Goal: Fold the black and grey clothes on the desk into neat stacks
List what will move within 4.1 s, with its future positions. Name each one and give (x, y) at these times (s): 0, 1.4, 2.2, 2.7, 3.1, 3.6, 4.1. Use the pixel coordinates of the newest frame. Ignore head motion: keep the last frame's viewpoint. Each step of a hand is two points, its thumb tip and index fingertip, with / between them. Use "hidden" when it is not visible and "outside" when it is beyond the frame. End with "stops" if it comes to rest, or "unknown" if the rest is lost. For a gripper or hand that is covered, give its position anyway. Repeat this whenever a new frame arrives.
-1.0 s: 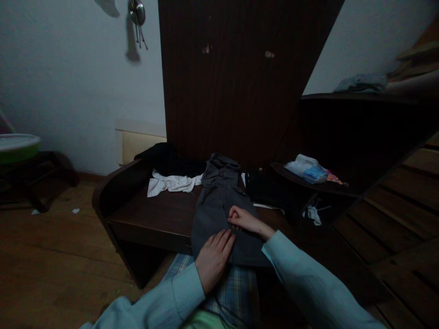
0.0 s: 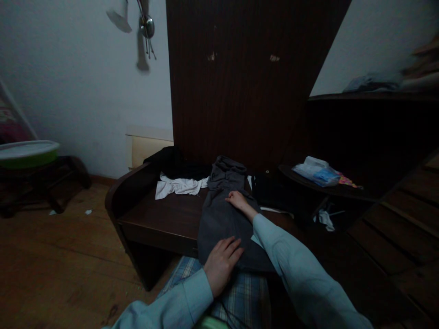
grey T-shirt with black lettering: (229, 214) (228, 213) (228, 212) (228, 212) (229, 222) (227, 227) (226, 228)
left hand: (234, 260)/(245, 250) (228, 264)/(243, 246) (232, 262)/(244, 250) (234, 262)/(243, 253) (228, 286)/(239, 272) (230, 300)/(241, 286) (228, 302)/(241, 288)
right hand: (226, 200)/(227, 200) (231, 196)/(229, 197) (232, 192)/(231, 192) (233, 193)/(230, 194) (236, 191)/(232, 192) (227, 189)/(226, 190) (228, 191)/(225, 189)

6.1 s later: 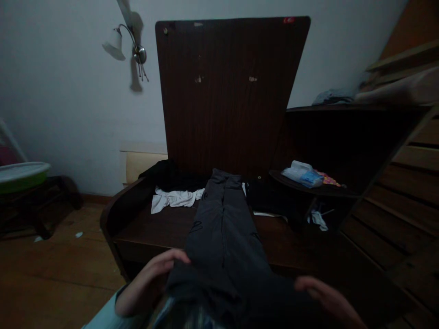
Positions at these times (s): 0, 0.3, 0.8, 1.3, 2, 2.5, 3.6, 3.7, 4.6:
grey T-shirt with black lettering: (225, 245) (226, 221) (226, 220) (224, 221) (224, 223) (224, 224) (227, 241) stops
left hand: (176, 264)/(185, 267) (198, 209)/(201, 214) (199, 212)/(195, 215) (187, 233)/(189, 227) (188, 242)/(191, 242) (186, 262)/(194, 243) (190, 258)/(200, 241) (191, 257)/(201, 241) (192, 254)/(201, 237)
right hand: (311, 296)/(295, 294) (258, 226)/(253, 219) (252, 219)/(254, 219) (264, 245)/(262, 240) (267, 259)/(265, 259) (264, 271)/(258, 253) (270, 277)/(258, 257) (270, 276)/(257, 256) (271, 270)/(257, 254)

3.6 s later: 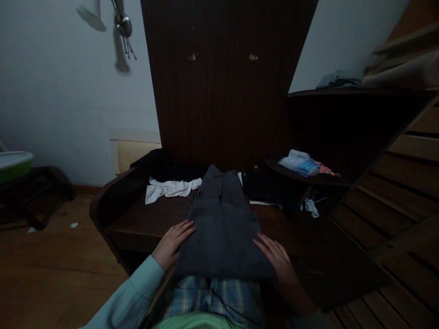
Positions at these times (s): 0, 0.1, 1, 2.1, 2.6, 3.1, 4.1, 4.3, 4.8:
grey T-shirt with black lettering: (222, 228) (223, 229) (222, 229) (223, 219) (228, 220) (225, 220) stops
left hand: (185, 246)/(196, 230) (187, 244)/(196, 229) (188, 242)/(196, 225) (192, 217)/(204, 213) (228, 212)/(228, 203) stops
right hand: (264, 261)/(252, 243) (264, 259)/(252, 242) (265, 254)/(252, 240) (260, 244)/(247, 227) (238, 200)/(236, 201) (218, 187)/(219, 182) (217, 184)/(222, 179) (217, 183)/(223, 178) (232, 181)/(235, 179)

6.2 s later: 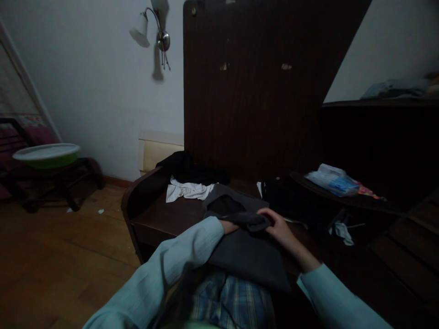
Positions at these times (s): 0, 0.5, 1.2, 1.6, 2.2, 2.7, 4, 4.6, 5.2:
left hand: (244, 225)/(248, 219) (214, 203)/(211, 202) (223, 207)/(224, 207) (217, 234)/(214, 240) (210, 225)/(204, 217) (221, 198)/(215, 190) (214, 203)/(211, 200) (213, 209)/(212, 205) (212, 222)/(215, 215)
right hand: (258, 223)/(256, 217) (264, 246)/(256, 239) (289, 253)/(282, 246) (288, 278)/(282, 271) (281, 275)/(283, 275) (261, 233)/(266, 237) (266, 229)/(269, 237) stops

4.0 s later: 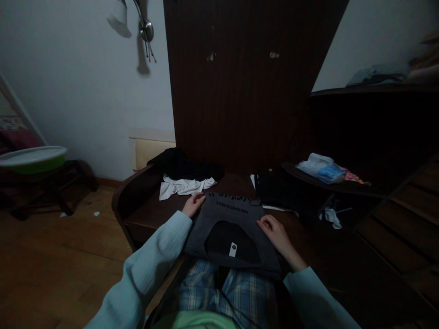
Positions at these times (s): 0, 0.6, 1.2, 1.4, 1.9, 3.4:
left hand: (207, 198)/(205, 195) (206, 204)/(205, 200) (205, 217)/(208, 210) (202, 223)/(207, 220) (201, 226)/(206, 218) (205, 193)/(206, 193)
right hand: (258, 220)/(261, 227) (258, 220)/(261, 226) (259, 222)/(263, 227) (266, 241)/(272, 244) (272, 255)/(279, 257) (265, 207)/(258, 203)

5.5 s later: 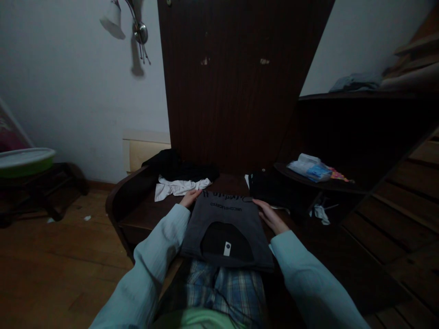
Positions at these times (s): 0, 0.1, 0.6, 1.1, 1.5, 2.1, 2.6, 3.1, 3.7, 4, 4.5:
grey T-shirt with black lettering: (227, 230) (227, 230) (227, 230) (227, 230) (227, 230) (228, 231) (227, 230) (227, 230) (228, 232) (227, 232) (200, 223)
right hand: (252, 203)/(251, 204) (253, 203)/(252, 204) (254, 202)/(258, 205) (252, 205)/(251, 206) (252, 203)/(254, 205) (255, 202)/(255, 205) (254, 216)/(257, 212) (261, 228)/(261, 219) (267, 251)/(268, 248) (266, 252)/(268, 250) (263, 231)/(263, 228)

